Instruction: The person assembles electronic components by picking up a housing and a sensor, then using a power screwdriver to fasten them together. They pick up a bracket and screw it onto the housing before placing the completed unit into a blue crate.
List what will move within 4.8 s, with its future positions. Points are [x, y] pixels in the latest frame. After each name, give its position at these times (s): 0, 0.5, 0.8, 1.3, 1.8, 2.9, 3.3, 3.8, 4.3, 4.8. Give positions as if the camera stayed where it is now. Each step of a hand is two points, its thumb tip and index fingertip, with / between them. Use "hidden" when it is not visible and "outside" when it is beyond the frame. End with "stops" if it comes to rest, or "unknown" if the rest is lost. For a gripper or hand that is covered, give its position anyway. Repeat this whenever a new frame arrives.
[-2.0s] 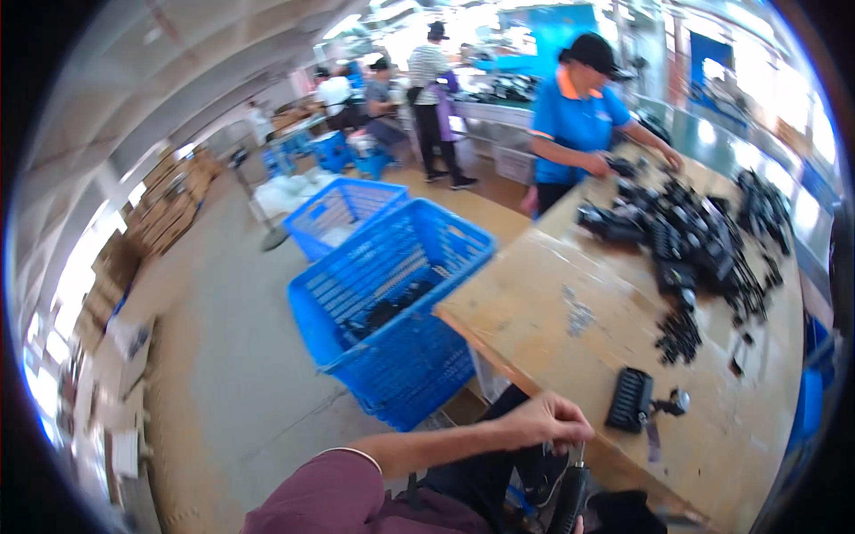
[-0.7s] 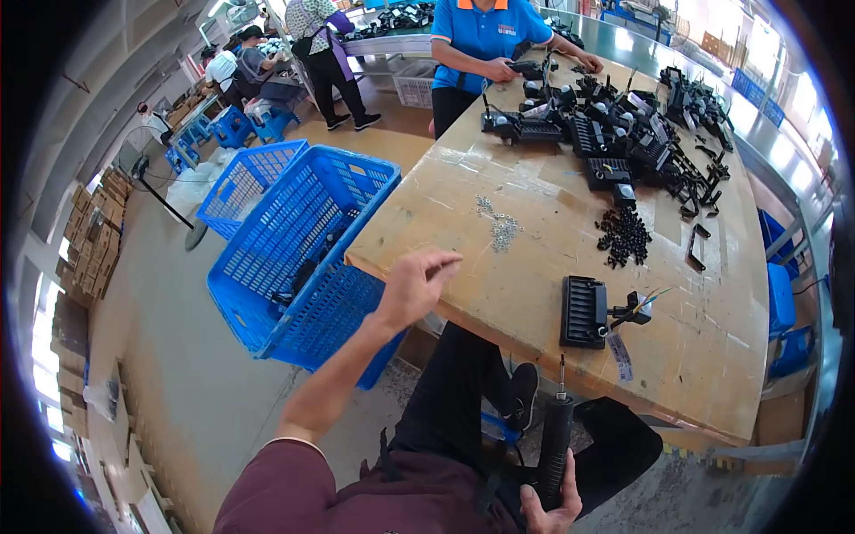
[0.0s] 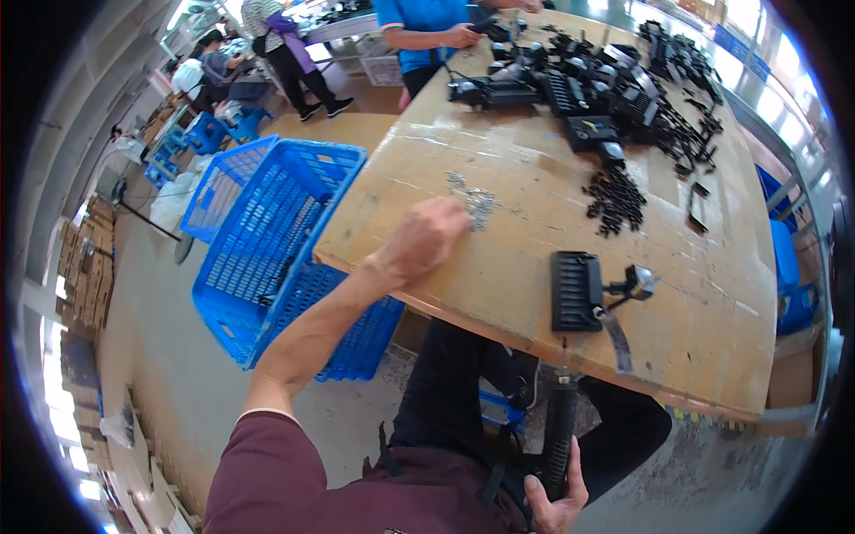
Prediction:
black power screwdriver: [558, 438] [563, 431] [567, 431] [562, 421] [556, 416] [559, 426] [563, 424] [575, 427] [575, 426] [585, 420]
black metal U-bracket: [554, 291] hidden hidden hidden [534, 254] hidden hidden hidden hidden hidden
left hand: [458, 230]/[463, 225] [586, 259]/[584, 253] [583, 257]/[585, 249] [577, 260]/[581, 253] [551, 312]/[556, 307] [576, 262]/[587, 243] [566, 269]/[591, 253] [570, 283]/[600, 278] [571, 288]/[595, 281] [569, 283]/[601, 275]
right hand: [527, 475]/[566, 434] [539, 471]/[574, 433] [540, 473]/[577, 431] [536, 467]/[570, 424] [531, 463]/[568, 417] [532, 466]/[574, 425] [536, 466]/[580, 423] [564, 471]/[583, 430] [557, 469]/[575, 431] [594, 455]/[576, 426]

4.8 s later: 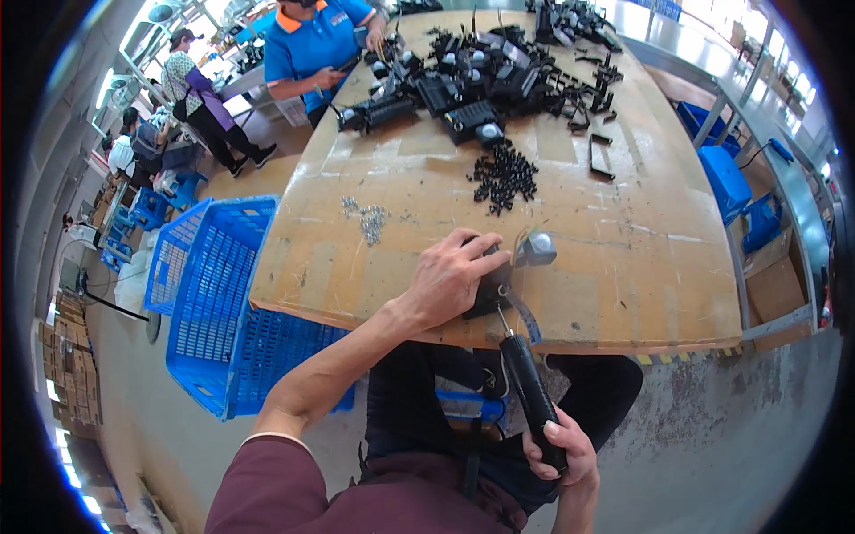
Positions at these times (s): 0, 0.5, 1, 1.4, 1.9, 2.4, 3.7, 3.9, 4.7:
black power screwdriver: [530, 396] [563, 385] [555, 378] [554, 374] [527, 412] [478, 446] [479, 447] [476, 447] [517, 411]
black floodlight housing with sensor: [489, 280] [455, 269] [478, 263] stops
black metal U-bracket: hidden [477, 275] [506, 258] stops
left hand: [477, 270]/[507, 254] [444, 278]/[435, 258] [463, 178]/[461, 170] [466, 189]/[466, 184] [396, 265]/[403, 266] [413, 349]/[417, 359] unknown
right hand: [546, 429]/[526, 404] [554, 438]/[578, 387] [544, 424]/[570, 378] [540, 420]/[566, 375] [517, 462]/[553, 402] [481, 498]/[500, 436] [483, 494]/[498, 437] [482, 490]/[497, 438] [500, 459]/[530, 404]

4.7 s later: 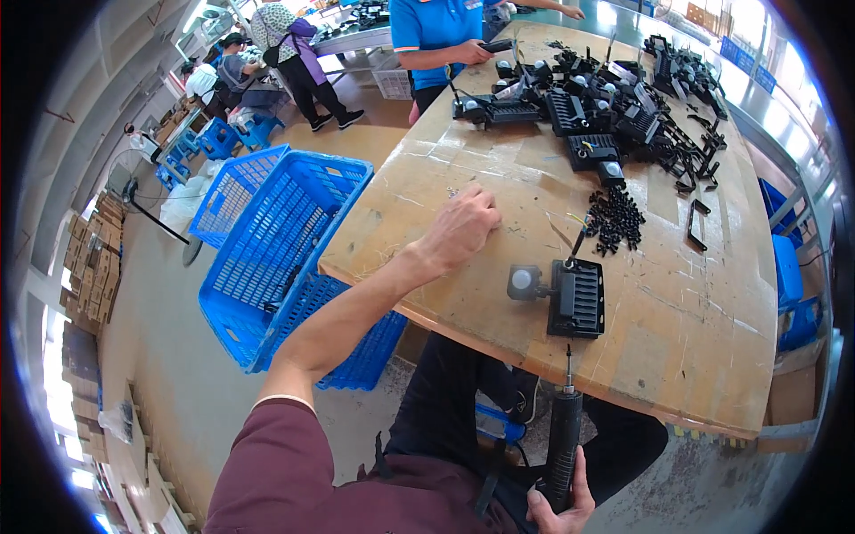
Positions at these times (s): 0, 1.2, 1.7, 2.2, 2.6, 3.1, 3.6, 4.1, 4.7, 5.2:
black power screwdriver: [562, 447] [562, 425] [563, 421] [565, 425] [569, 424] [566, 437] [575, 408] [583, 397] [595, 449] [708, 381]
black floodlight housing with sensor: [574, 298] [579, 297] [581, 294] [581, 297] [577, 305] [564, 314] [561, 313] [563, 295] [254, 287] hidden
left hand: [492, 223]/[494, 221] [572, 324]/[572, 320] [574, 321]/[574, 317] [562, 329]/[577, 322] [547, 311]/[610, 310] [536, 340]/[590, 335] [551, 344]/[589, 341] [552, 330]/[583, 340] [271, 284]/[272, 267] [466, 181]/[470, 161]
right hand: [531, 488]/[576, 443] [534, 469]/[570, 425] [541, 465]/[571, 419] [541, 469]/[571, 425] [545, 471]/[585, 426] [548, 479]/[582, 433] [561, 469]/[579, 428] [597, 446]/[574, 450] [572, 495]/[604, 444] [681, 408]/[709, 379]

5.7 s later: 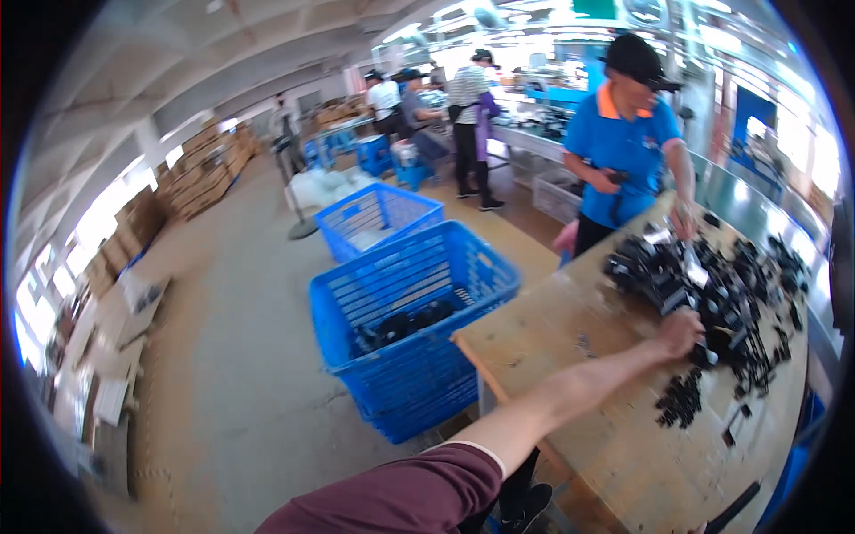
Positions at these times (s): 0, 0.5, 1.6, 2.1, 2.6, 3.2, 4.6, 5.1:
black power screwdriver: [732, 509] [712, 520] [721, 524] [720, 517] outside outside outside outside
black floodlight housing with sensor: [695, 340] [645, 400] [636, 465] [628, 462] [618, 455] stops
black metal U-bracket: hidden hidden [670, 399] [617, 454] [602, 449] stops
left hand: [700, 338]/[697, 337] [643, 430]/[651, 419] [656, 427]/[654, 424] [617, 487]/[644, 454] [625, 454]/[648, 423] [664, 434]/[662, 432] [557, 490]/[557, 495] [568, 382]/[578, 379]
right hand: outside [700, 525]/[714, 520] [709, 528]/[727, 521] [707, 521]/[726, 515] outside outside outside outside

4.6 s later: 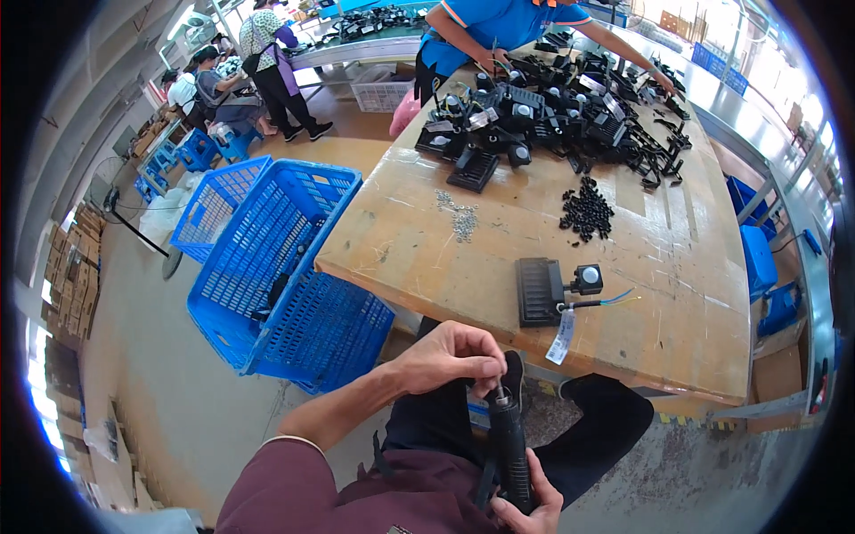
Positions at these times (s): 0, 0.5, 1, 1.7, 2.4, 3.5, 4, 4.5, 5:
black power screwdriver: [509, 451] [540, 429] [537, 435] [551, 422] [547, 416] [537, 408] [547, 424] [561, 421] [568, 419]
left hand: [497, 367]/[503, 370] [445, 247]/[454, 239] [453, 247]/[457, 242] [547, 270]/[546, 262] [544, 273]/[542, 265] [508, 269]/[516, 252] [544, 270]/[558, 251] [545, 291]/[570, 276] [545, 297]/[568, 279]
right hand: [495, 499]/[529, 445] [518, 470]/[553, 426] [514, 471]/[553, 427] [528, 460]/[565, 420] [529, 457]/[554, 418] [513, 451]/[553, 406] [525, 465]/[564, 424] [544, 456]/[580, 411] [559, 451]/[577, 413]

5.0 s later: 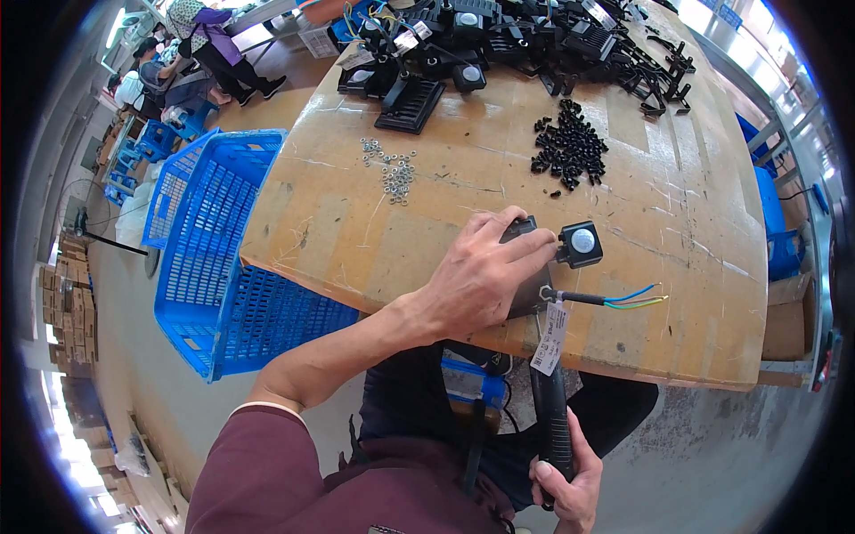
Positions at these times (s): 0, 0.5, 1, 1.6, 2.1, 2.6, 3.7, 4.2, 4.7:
black power screwdriver: [552, 421] [555, 410] [586, 405] [582, 409] [548, 425] [479, 480] [520, 436] [523, 436] [520, 421]
black floodlight housing with sensor: [526, 270] [525, 264] [496, 282] [531, 288] stops
black metal U-bracket: hidden hidden [519, 282] hidden hidden [564, 278] stops
left hand: [515, 272]/[548, 245] [514, 268]/[548, 240] [479, 273]/[475, 242] [541, 182]/[540, 181] [384, 164]/[394, 156] [417, 390]/[424, 387] [401, 214]/[409, 198] [396, 199]/[399, 191] [412, 237]/[420, 224]
right hand: [538, 465]/[564, 407] [568, 457]/[551, 396] [562, 459]/[600, 402] [553, 453]/[595, 402] [508, 474]/[568, 417] [472, 526]/[503, 471] [497, 484]/[537, 429] [497, 483]/[540, 430] [491, 469]/[534, 417]

